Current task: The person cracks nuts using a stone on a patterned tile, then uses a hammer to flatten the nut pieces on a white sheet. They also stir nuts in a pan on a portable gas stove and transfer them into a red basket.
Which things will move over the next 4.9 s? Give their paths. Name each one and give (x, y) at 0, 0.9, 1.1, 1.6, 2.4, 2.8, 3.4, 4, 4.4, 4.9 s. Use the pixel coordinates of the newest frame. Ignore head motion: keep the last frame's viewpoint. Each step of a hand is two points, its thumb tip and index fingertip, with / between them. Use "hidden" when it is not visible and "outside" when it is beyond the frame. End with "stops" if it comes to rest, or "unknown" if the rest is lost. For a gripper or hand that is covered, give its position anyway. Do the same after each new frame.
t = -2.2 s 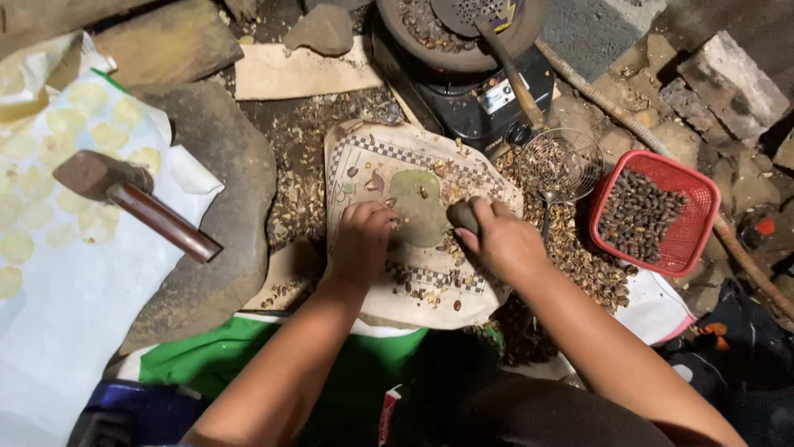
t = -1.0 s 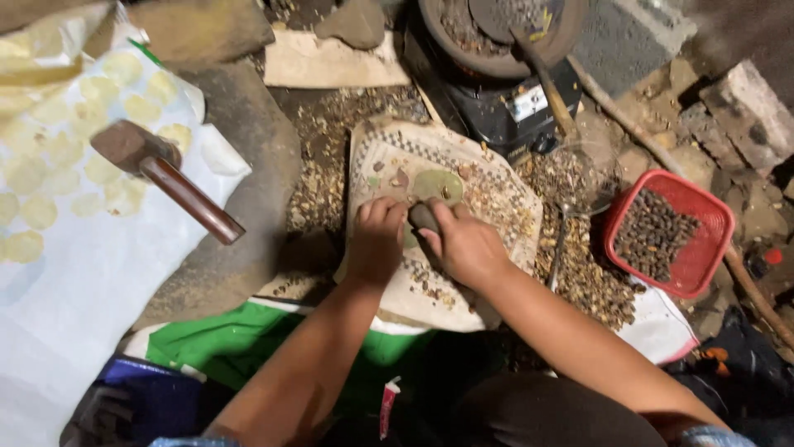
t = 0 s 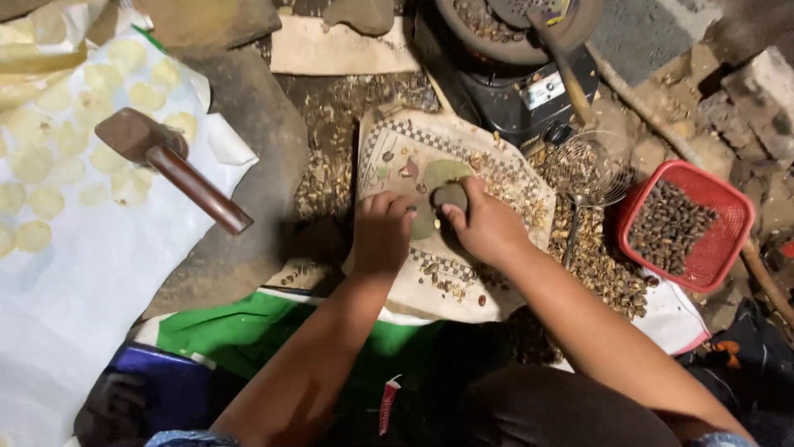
round grey pounding stone: (450, 197) (449, 192) (440, 200) (435, 200) (462, 196) (451, 192) (435, 211) (448, 185) (444, 201) (443, 179)
left hand: (414, 216)/(413, 201) (412, 211)/(421, 197) (409, 215)/(413, 210) (409, 215)/(414, 199) (436, 216)/(431, 203) (413, 214)/(420, 202) (414, 204)/(409, 203) (416, 203)/(415, 191) (421, 211)/(416, 201) (405, 199)/(403, 196)
right hand: (448, 212)/(460, 191) (447, 206)/(459, 183) (441, 217)/(450, 197) (439, 219)/(442, 186) (459, 212)/(469, 185) (449, 203)/(461, 182) (439, 229)/(430, 202) (445, 201)/(457, 176) (448, 226)/(452, 196) (444, 199)/(447, 168)

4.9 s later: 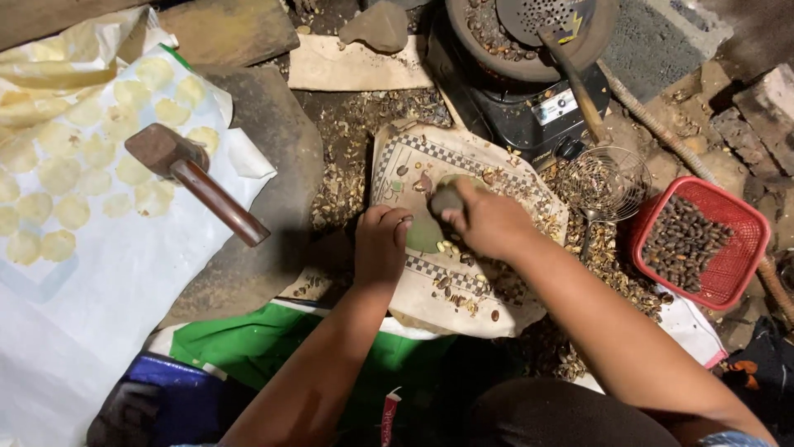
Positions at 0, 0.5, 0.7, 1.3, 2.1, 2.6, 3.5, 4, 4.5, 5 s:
round grey pounding stone: (447, 200) (439, 215) (443, 211) (420, 196) (480, 189) stops
handful of pale nut kernels: (445, 247) (445, 247) (445, 247) (445, 247) (445, 247) (445, 247) (445, 247) (445, 247) (445, 247) (421, 249)
left hand: (412, 221)/(411, 218) (414, 235)/(403, 207) (413, 235)/(400, 205) (411, 236)/(400, 202) (411, 252)/(395, 217) (419, 306)/(419, 270) (438, 269)/(441, 259) (434, 273)/(440, 266) (381, 259)/(388, 247) (417, 249)/(420, 240)
right hand: (450, 219)/(451, 190) (444, 236)/(444, 207) (445, 226)/(450, 198) (421, 211)/(430, 189) (446, 237)/(443, 231) (449, 236)/(447, 234) (481, 267)/(477, 269) (473, 261)/(468, 257) (470, 288)/(471, 283) (436, 248)/(432, 244)

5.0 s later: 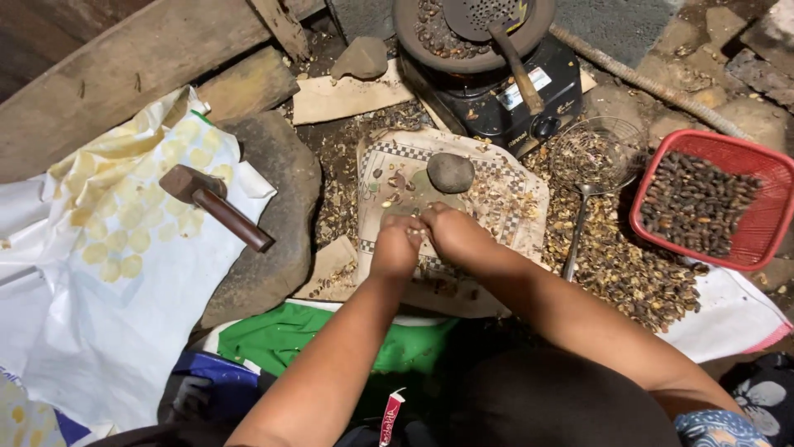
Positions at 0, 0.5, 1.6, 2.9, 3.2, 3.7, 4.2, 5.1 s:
hammer with wooden handle: (208, 201) (208, 201) (208, 201) (208, 201) (208, 201) (233, 187) (71, 100) (142, 132)
handful of pale nut kernels: (416, 231) (397, 243) (385, 229) (84, 287) outside (118, 254) (87, 249) (14, 237)
left hand: (419, 234)/(421, 227) (403, 245)/(410, 243) (398, 229)/(399, 231) (177, 246)/(199, 221) (32, 266)/(66, 263) (206, 248)/(207, 237) (246, 195)/(247, 193) (236, 194)/(221, 184)
right hand: (430, 229)/(429, 227) (422, 212)/(420, 211) (416, 217)/(420, 215) (369, 177)/(361, 173) (264, 225)/(280, 211) (260, 209)/(289, 193) (165, 129)/(179, 150) (194, 151)/(219, 151)

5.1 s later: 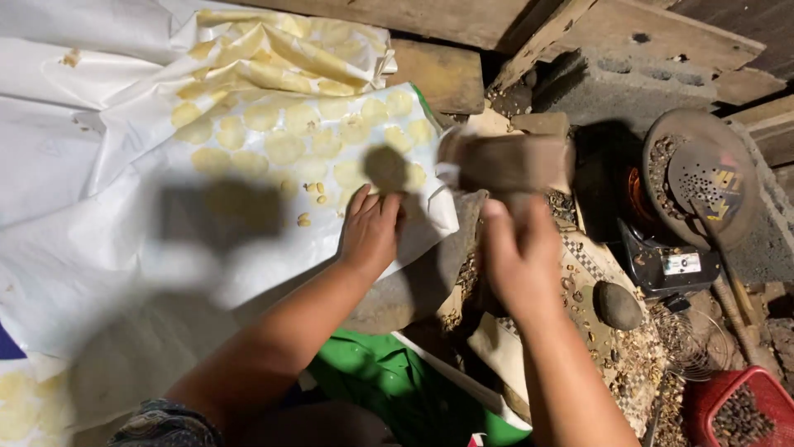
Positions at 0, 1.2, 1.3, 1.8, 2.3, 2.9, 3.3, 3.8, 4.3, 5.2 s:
hammer with wooden handle: (509, 186) (544, 212) (572, 251) (450, 239) (462, 230) (434, 265) (462, 219) (507, 214) (415, 222) (414, 242)
left hand: (401, 215)/(399, 198) (404, 245)/(403, 234) (413, 248)/(411, 226) (320, 196)/(319, 188) (393, 241)/(395, 233) (194, 185)/(195, 168) (306, 194)/(307, 182) (384, 215)/(381, 208) (306, 205)/(304, 192) (348, 215)/(352, 223)
right hand: (488, 208)/(493, 214) (517, 240)/(520, 251) (515, 259)/(502, 288) (446, 258)/(464, 250) (449, 253)/(470, 252) (418, 291)/(449, 273) (443, 238)/(470, 236) (479, 230)/(494, 246) (412, 245)/(431, 237) (405, 262)/(421, 261)

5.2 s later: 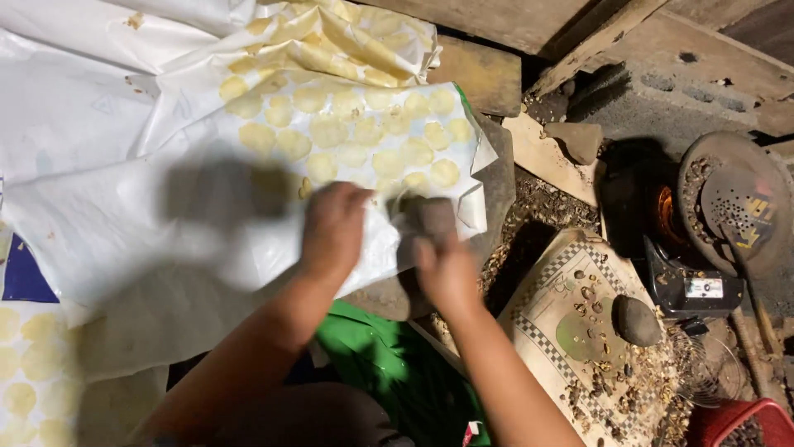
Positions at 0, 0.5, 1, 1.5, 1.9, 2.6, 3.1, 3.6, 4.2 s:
hammer with wooden handle: (429, 223) (436, 215) (491, 236) (442, 235) (576, 264) (580, 214) (433, 238) (437, 215) (425, 241)
left hand: (367, 191)/(370, 200) (330, 217)/(334, 206) (397, 232)/(399, 212) (314, 191)/(312, 185) (402, 236)/(406, 215) (386, 240)/(393, 228) (359, 210)/(362, 203) (356, 209)/(364, 202) (350, 213)/(362, 203)
right hand: (418, 243)/(433, 244) (424, 233)/(448, 233) (467, 253)/(463, 271) (433, 258)/(456, 253) (518, 272)/(506, 261) (521, 236)/(532, 242) (428, 265)/(453, 256) (428, 242)/(452, 238) (420, 261)/(434, 262)

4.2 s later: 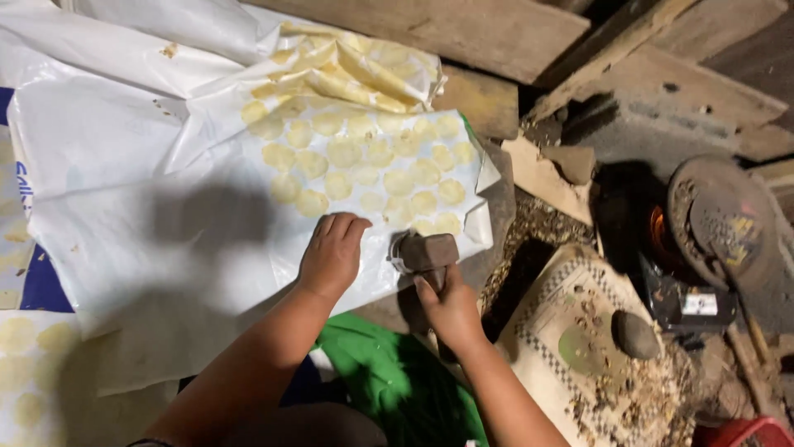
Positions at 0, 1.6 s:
hammer with wooden handle: (428, 258) (452, 197)
left hand: (358, 229)/(370, 220) (377, 240)/(372, 193)
right hand: (423, 277)/(436, 279) (436, 219)/(462, 211)

